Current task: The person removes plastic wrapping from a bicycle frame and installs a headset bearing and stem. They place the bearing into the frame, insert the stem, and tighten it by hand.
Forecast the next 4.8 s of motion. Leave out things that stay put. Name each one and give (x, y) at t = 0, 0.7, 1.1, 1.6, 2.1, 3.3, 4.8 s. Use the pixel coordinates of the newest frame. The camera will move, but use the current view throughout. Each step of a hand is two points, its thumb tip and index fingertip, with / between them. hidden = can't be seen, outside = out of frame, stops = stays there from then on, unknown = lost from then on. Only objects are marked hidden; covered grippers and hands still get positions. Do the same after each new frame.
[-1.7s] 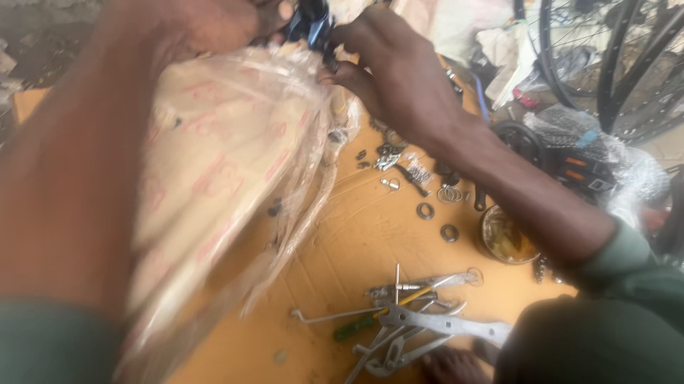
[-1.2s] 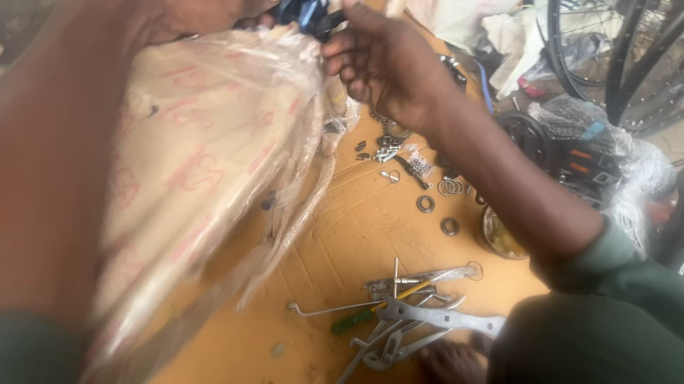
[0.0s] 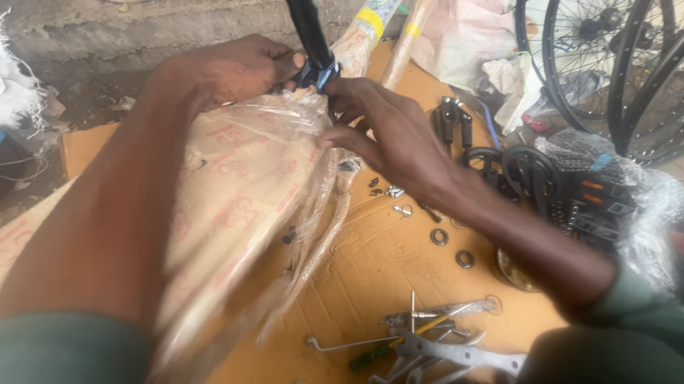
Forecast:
black quick-release clamp lever: (332, 98) (340, 87) (357, 71) (348, 89) (339, 108) (337, 107) (336, 103)
left hand: (305, 54)/(291, 90) (311, 58)/(299, 84) (306, 55)/(295, 89) (310, 58)/(302, 83) (311, 55)/(295, 93) (303, 58)/(295, 90) (341, 100)/(315, 79)
right hand: (321, 142)/(331, 91) (353, 68)/(346, 93) (330, 113)/(377, 73) (338, 91)/(371, 101) (344, 81)/(352, 132) (327, 100)/(337, 103) (329, 134)/(346, 95)

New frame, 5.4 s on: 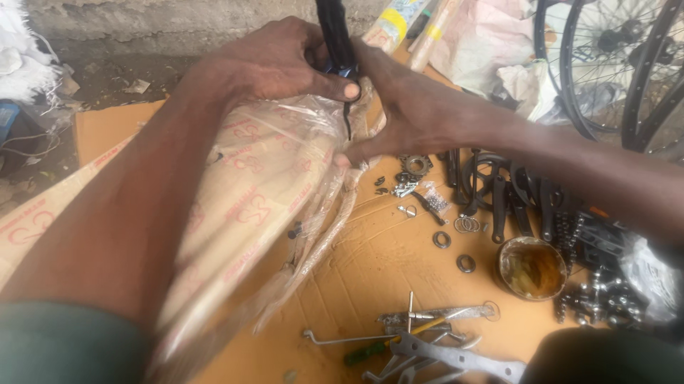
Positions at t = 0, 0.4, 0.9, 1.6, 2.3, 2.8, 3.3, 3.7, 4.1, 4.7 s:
wrapped bicycle frame: (289, 171) (288, 168) (292, 175) (292, 176) (294, 178) (294, 176) (296, 171) (316, 138) (315, 126) (332, 132)
black quick-release clamp lever: (347, 117) (350, 109) (358, 96) (362, 88) (361, 91) (356, 84) (356, 84) (356, 84) (283, 77) (285, 53)
left hand: (354, 101)/(325, 81) (348, 104)/(327, 80) (348, 114)/(323, 88) (370, 113)/(327, 91) (367, 129)/(316, 47) (369, 126)/(328, 102) (369, 117)/(329, 92) (331, 101)/(272, 92) (304, 113)/(284, 69) (290, 90)/(268, 55)
right hand: (343, 165)/(349, 45) (358, 138)/(344, 45) (352, 113)/(330, 27) (385, 9)/(360, 49) outside/(333, 32) outside/(321, 35) outside/(325, 28) unknown

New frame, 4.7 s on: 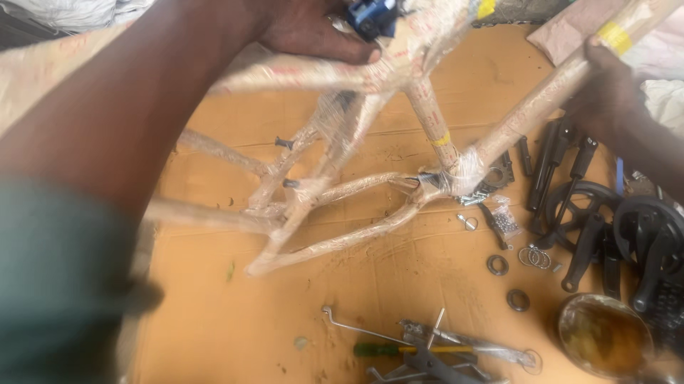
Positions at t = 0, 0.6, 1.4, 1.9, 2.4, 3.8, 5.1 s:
wrapped bicycle frame: (411, 117) (428, 115) (351, 164) (350, 152) (336, 143) (339, 138) (351, 144)
crumpled brown paper wrapping: (466, 173) (466, 173) (466, 173) (393, 211) (383, 203) (388, 201) (386, 206)
left hand: (378, 64)/(366, 22) (286, 128)/(265, 110) (240, 167)/(211, 157) (300, 148)/(294, 126) (376, 221)/(365, 188) (372, 212)/(360, 198) (363, 225)/(349, 211)
right hand: (590, 43)/(570, 48) outside (483, 89)/(485, 77) (418, 199)/(415, 188) (396, 191)/(395, 186) (419, 190)/(422, 185) (395, 229)/(400, 227)

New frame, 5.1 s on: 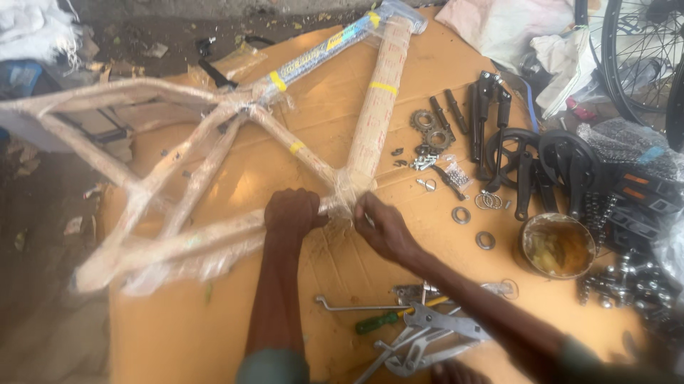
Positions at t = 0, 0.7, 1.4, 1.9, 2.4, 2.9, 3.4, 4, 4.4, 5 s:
wrapped bicycle frame: (293, 146) (291, 148) (290, 145) (290, 146) (294, 151) (295, 149) (296, 148) (305, 140) (314, 135) (309, 135)
left hand: (325, 222)/(308, 213) (326, 223)/(308, 213) (340, 216)/(304, 206) (341, 218)/(304, 210) (339, 222)/(305, 215) (334, 227)/(301, 215) (308, 233)/(302, 212) (326, 229)/(314, 200) (333, 213)/(326, 193) (327, 199)/(321, 198)
right hand: (357, 217)/(362, 213) (390, 226)/(403, 217) (392, 149)/(380, 169) (419, 201)/(406, 227) (433, 241)/(421, 274) (419, 236)/(418, 256) (503, 171)/(513, 173) (355, 211)/(363, 207) (361, 215)/(363, 208) (358, 304)/(370, 299)

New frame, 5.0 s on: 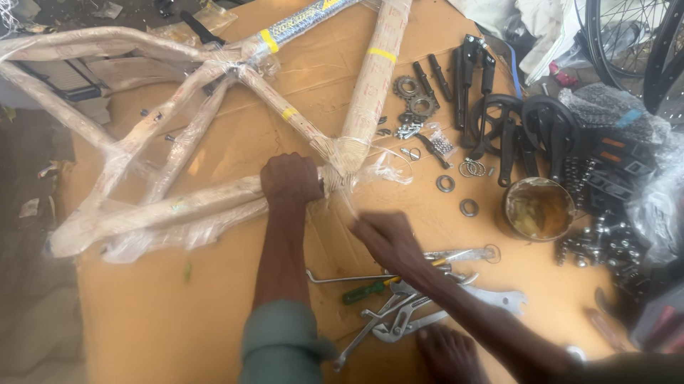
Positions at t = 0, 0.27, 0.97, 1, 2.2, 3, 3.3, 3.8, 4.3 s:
wrapped bicycle frame: (287, 112) (280, 108) (271, 120) (272, 120) (273, 120) (278, 127) (278, 128) (282, 131) (266, 120)
crumpled brown paper wrapping: (346, 157) (346, 157) (346, 178) (344, 178) (391, 226) (384, 170) (389, 188) (392, 206) (437, 254)
left hand: (311, 178)/(304, 176) (308, 187)/(298, 175) (328, 170)/(304, 163) (328, 172)/(306, 164) (315, 166)/(300, 157) (311, 140)/(276, 146) (309, 142)/(278, 143) (301, 139)/(283, 146) (292, 114)/(273, 127)
right hand: (347, 279)/(359, 274) (421, 253)/(448, 253) (369, 221)/(377, 220) (368, 219)/(375, 216) (367, 222)/(383, 200) (402, 132)/(382, 147) (398, 152)/(378, 172) (389, 180)/(384, 189) (441, 222)/(433, 234)

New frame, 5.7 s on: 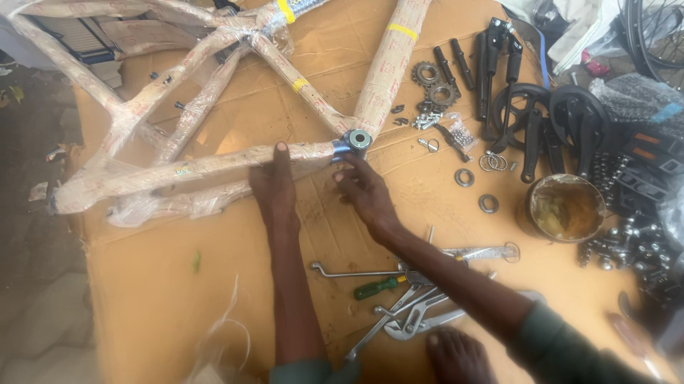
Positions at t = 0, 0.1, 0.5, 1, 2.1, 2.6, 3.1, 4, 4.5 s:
clear plastic wrap strip: (315, 154) (315, 154) (315, 160) (312, 163) (310, 168) (310, 161) (318, 163) (320, 206) (320, 206)
left hand: (278, 149)/(280, 166) (280, 149)/(295, 170) (281, 150)/(298, 166) (280, 147)/(298, 176) (277, 163)/(275, 156) (289, 170)/(285, 148) (279, 159)/(289, 146) (283, 158)/(281, 147) (285, 155)/(282, 148)
right hand: (341, 179)/(343, 159) (336, 182)/(340, 161) (332, 175)/(336, 174) (326, 180)/(322, 180) (324, 174)/(322, 174) (311, 284)/(313, 279) (321, 174)/(314, 186) (319, 160)/(326, 168) (321, 185)/(324, 189)

